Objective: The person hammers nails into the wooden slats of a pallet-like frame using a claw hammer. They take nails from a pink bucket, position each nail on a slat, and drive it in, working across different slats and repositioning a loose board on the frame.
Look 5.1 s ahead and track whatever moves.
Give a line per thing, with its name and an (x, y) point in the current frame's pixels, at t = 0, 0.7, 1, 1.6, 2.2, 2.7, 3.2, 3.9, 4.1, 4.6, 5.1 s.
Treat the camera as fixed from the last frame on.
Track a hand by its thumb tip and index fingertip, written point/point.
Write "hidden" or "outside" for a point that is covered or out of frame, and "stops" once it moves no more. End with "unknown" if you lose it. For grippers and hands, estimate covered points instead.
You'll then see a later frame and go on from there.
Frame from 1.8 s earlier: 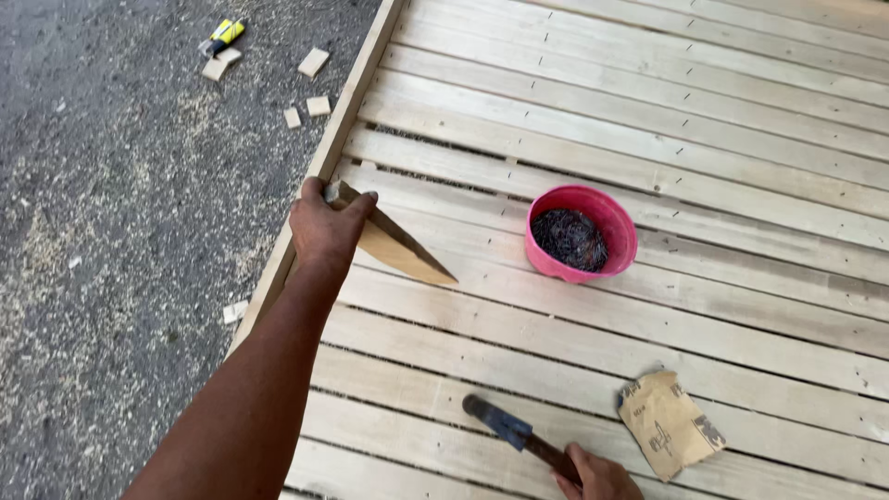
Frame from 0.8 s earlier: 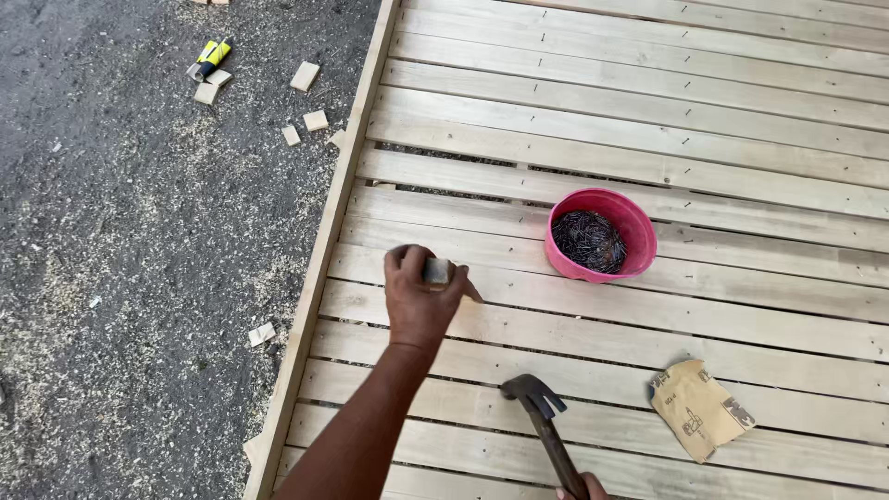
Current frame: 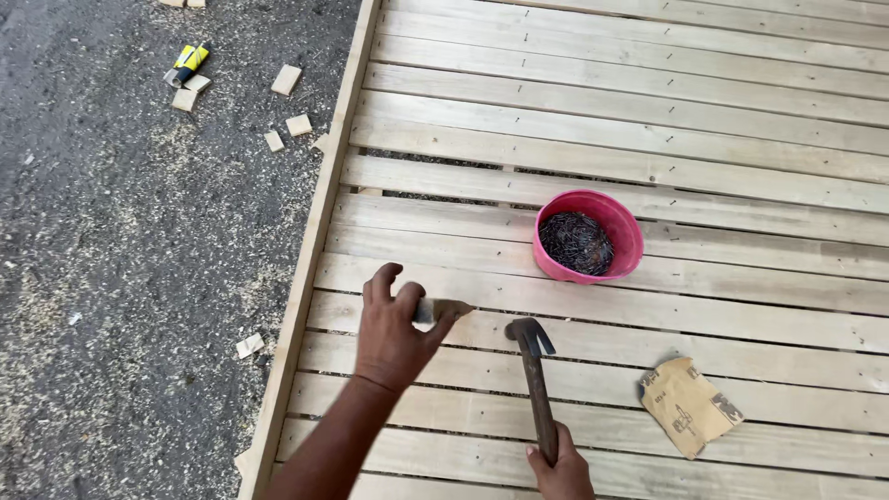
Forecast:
claw hammer with wooden handle: (539, 393) (540, 393) (541, 392) (539, 397) (544, 385) (541, 394) (527, 381) (551, 365) (538, 395) (535, 384) (538, 379)
tapered wooden wedge: (442, 311) (462, 321) (462, 326) (479, 307) (489, 320) (478, 339) (472, 336) (470, 328) (470, 331) (466, 327) (467, 240)
left hand: (451, 312)/(419, 304) (447, 327)/(454, 322) (442, 336)/(451, 333) (464, 317)/(465, 315) (470, 327)/(474, 325) (457, 354)/(468, 346) (455, 349)/(465, 343) (448, 342)/(463, 336) (449, 340)/(463, 336) (446, 340)/(460, 335) (444, 252)/(468, 244)
right hand: (530, 446)/(546, 429) (529, 455)/(545, 447) (534, 452)/(549, 447) (530, 461)/(550, 451) (524, 447)/(537, 447) (533, 458)/(548, 454) (514, 426)/(526, 424) (535, 419)/(549, 409) (534, 444)/(546, 436) (544, 432)/(554, 417) (553, 445)/(559, 434)

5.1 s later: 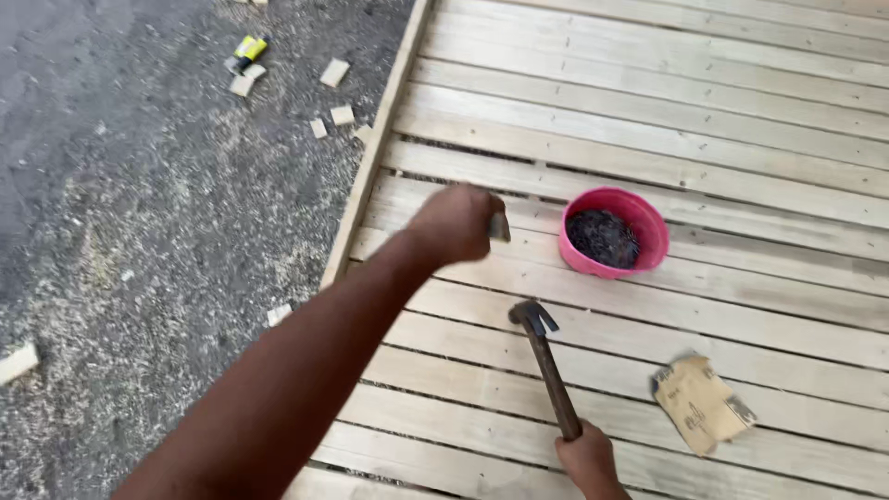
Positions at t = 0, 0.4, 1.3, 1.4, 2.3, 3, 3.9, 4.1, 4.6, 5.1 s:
claw hammer with wooden handle: (551, 378) (550, 379) (566, 341) (587, 306) (598, 255) (622, 257) (640, 144) (580, 224) (581, 241) (582, 272)
tapered wooden wedge: (496, 226) (482, 236) (499, 203) (498, 204) (496, 207) (490, 193) (493, 201) (493, 205) (493, 212) (487, 221)
left hand: (473, 236)/(496, 230) (464, 238)/(480, 233) (518, 184)/(495, 152) (516, 184)/(493, 152) (512, 194)/(476, 145) (505, 158)/(484, 146) (506, 168)/(485, 151) (505, 179)/(480, 158) (504, 189)/(479, 161) (492, 210)/(466, 174)
right hand: (561, 443)/(568, 434) (557, 443)/(565, 435) (551, 401)/(563, 407) (560, 358)/(575, 371) (563, 303)/(584, 317) (584, 309)/(596, 321) (588, 221)/(604, 233) (562, 262)/(581, 269) (560, 285)/(587, 300) (556, 320)/(580, 332)

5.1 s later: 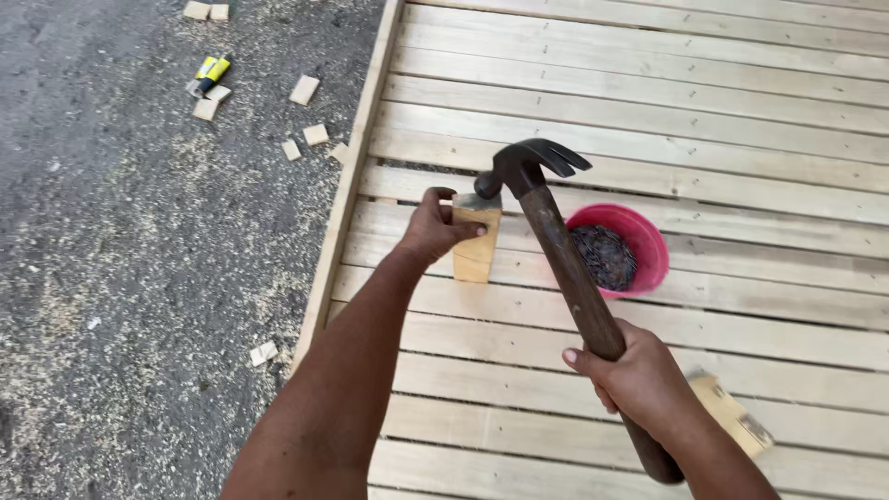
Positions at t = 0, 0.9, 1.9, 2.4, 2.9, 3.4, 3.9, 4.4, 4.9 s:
claw hammer with wooden handle: (581, 294) (572, 383) (567, 389) (564, 384) (552, 381) (545, 382) (547, 377) (543, 373) (552, 370)
tapered wooden wedge: (475, 239) (482, 261) (489, 269) (490, 270) (488, 271) (483, 271) (484, 271) (481, 273) (474, 273)
left hand: (480, 228)/(451, 192) (479, 258)/(482, 251) (498, 280)/(477, 277) (501, 285)/(480, 281) (498, 281)/(477, 277) (493, 278)/(474, 277) (494, 282)/(474, 278) (491, 286)/(473, 282) (456, 281)/(468, 275)
right hand: (557, 347)/(584, 358) (571, 438)/(586, 430) (555, 443)/(570, 435) (553, 443)/(567, 436) (541, 428)/(555, 430) (537, 428)/(551, 426) (538, 421)/(550, 418) (545, 423)/(553, 414) (555, 420)/(561, 416)

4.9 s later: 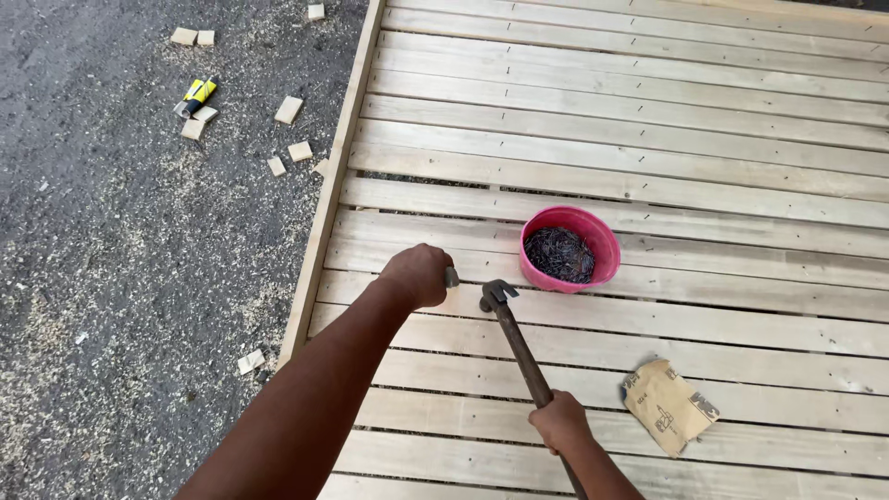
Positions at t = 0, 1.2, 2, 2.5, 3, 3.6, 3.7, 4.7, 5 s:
claw hammer with wooden handle: (529, 368) (535, 384) (580, 344) (589, 366) (592, 364) (645, 381) (653, 386) (644, 398) (652, 376)
tapered wooden wedge: (450, 276) (466, 250) (481, 238) (483, 246) (472, 256) (580, 246) (577, 245) (600, 247) (592, 244)
left hand: (433, 284)/(445, 278) (452, 256)/(459, 245) (478, 243)/(471, 240) (478, 251)/(470, 253) (470, 263)/(467, 259) (570, 245)/(571, 241) (569, 238)/(563, 235) (600, 240)/(591, 234) (591, 238)/(581, 237)
right hand: (533, 416)/(540, 412) (529, 443)/(545, 441) (563, 368)/(577, 379) (586, 400)/(591, 405) (584, 398)/(592, 402) (656, 432)/(662, 428) (666, 440)/(671, 434) (646, 451)/(651, 450) (641, 417)/(646, 411)

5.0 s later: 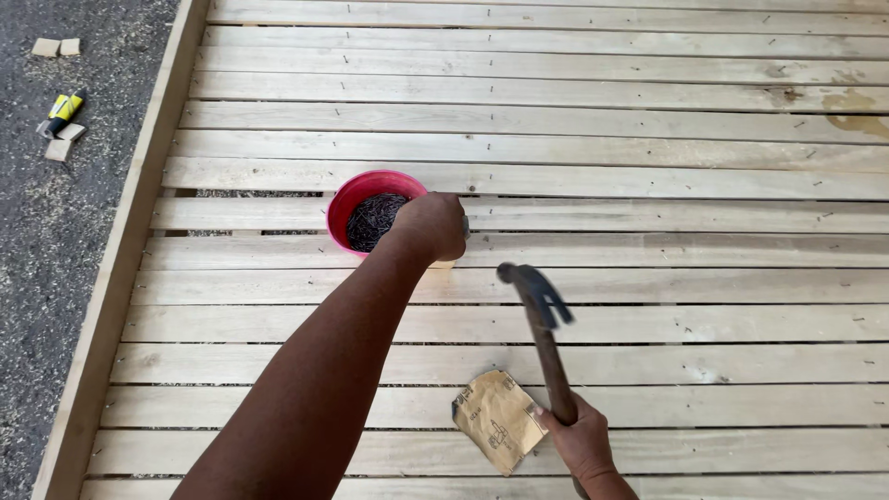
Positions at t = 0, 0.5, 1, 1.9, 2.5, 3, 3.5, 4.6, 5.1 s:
claw hammer with wooden handle: (553, 368) (567, 347) (566, 349) (541, 357) (572, 304) (553, 319) (549, 321) (577, 313) (571, 300)
left hand: (453, 236)/(447, 234) (418, 244)/(428, 236) (423, 239)/(425, 237) (440, 241)/(436, 241) (442, 243)/(445, 193) (457, 247)/(421, 169) (463, 248)/(422, 175) (459, 250)/(452, 230) (457, 250)/(451, 229)
right hand: (539, 412)/(549, 404) (547, 384)/(561, 383) (549, 382)/(564, 383) (528, 401)/(540, 409) (543, 365)/(558, 375) (534, 374)/(554, 383) (539, 378)/(556, 385) (543, 353)/(553, 364) (538, 343)/(547, 355)

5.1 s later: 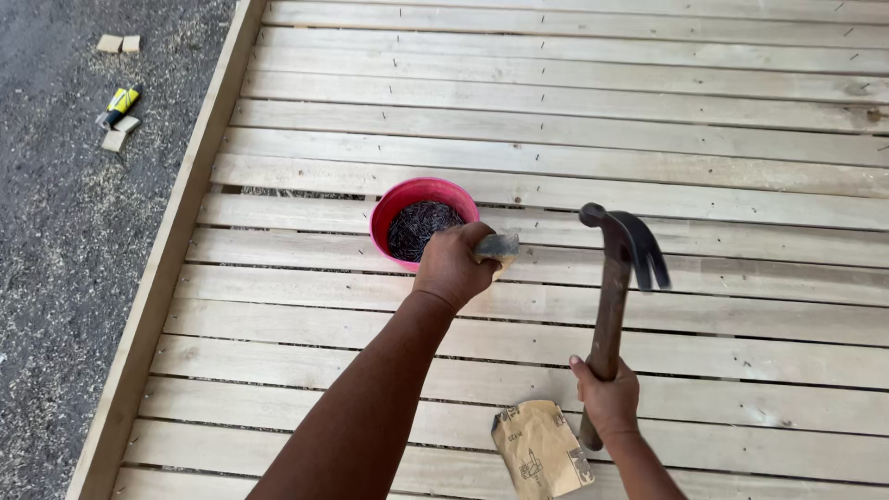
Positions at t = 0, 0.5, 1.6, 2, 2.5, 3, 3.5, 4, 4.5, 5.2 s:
claw hammer with wooden handle: (610, 319) (599, 308) (583, 328) (582, 337) (581, 339) (580, 341) (582, 325) (568, 313) (639, 302) (587, 332)
tapered wooden wedge: (497, 254) (494, 254) (481, 254) (485, 252) (498, 208) (498, 220) (506, 220) (498, 227) (513, 215) (508, 188)
left hand: (497, 261)/(493, 239) (493, 259)/(487, 239) (482, 262)/(478, 238) (487, 263)/(484, 233) (504, 213)/(495, 182) (500, 227)/(499, 201) (505, 227)/(503, 204) (500, 236)/(469, 163) (514, 223)/(514, 195) (508, 196)/(505, 173)
right hand: (572, 362)/(581, 375) (567, 353)/(578, 366) (569, 357)/(583, 348) (567, 373)/(579, 376) (571, 379)/(582, 384) (570, 384)/(583, 383) (559, 363)/(572, 374) (555, 366)/(569, 369) (602, 343)/(616, 362) (566, 367)/(579, 380)

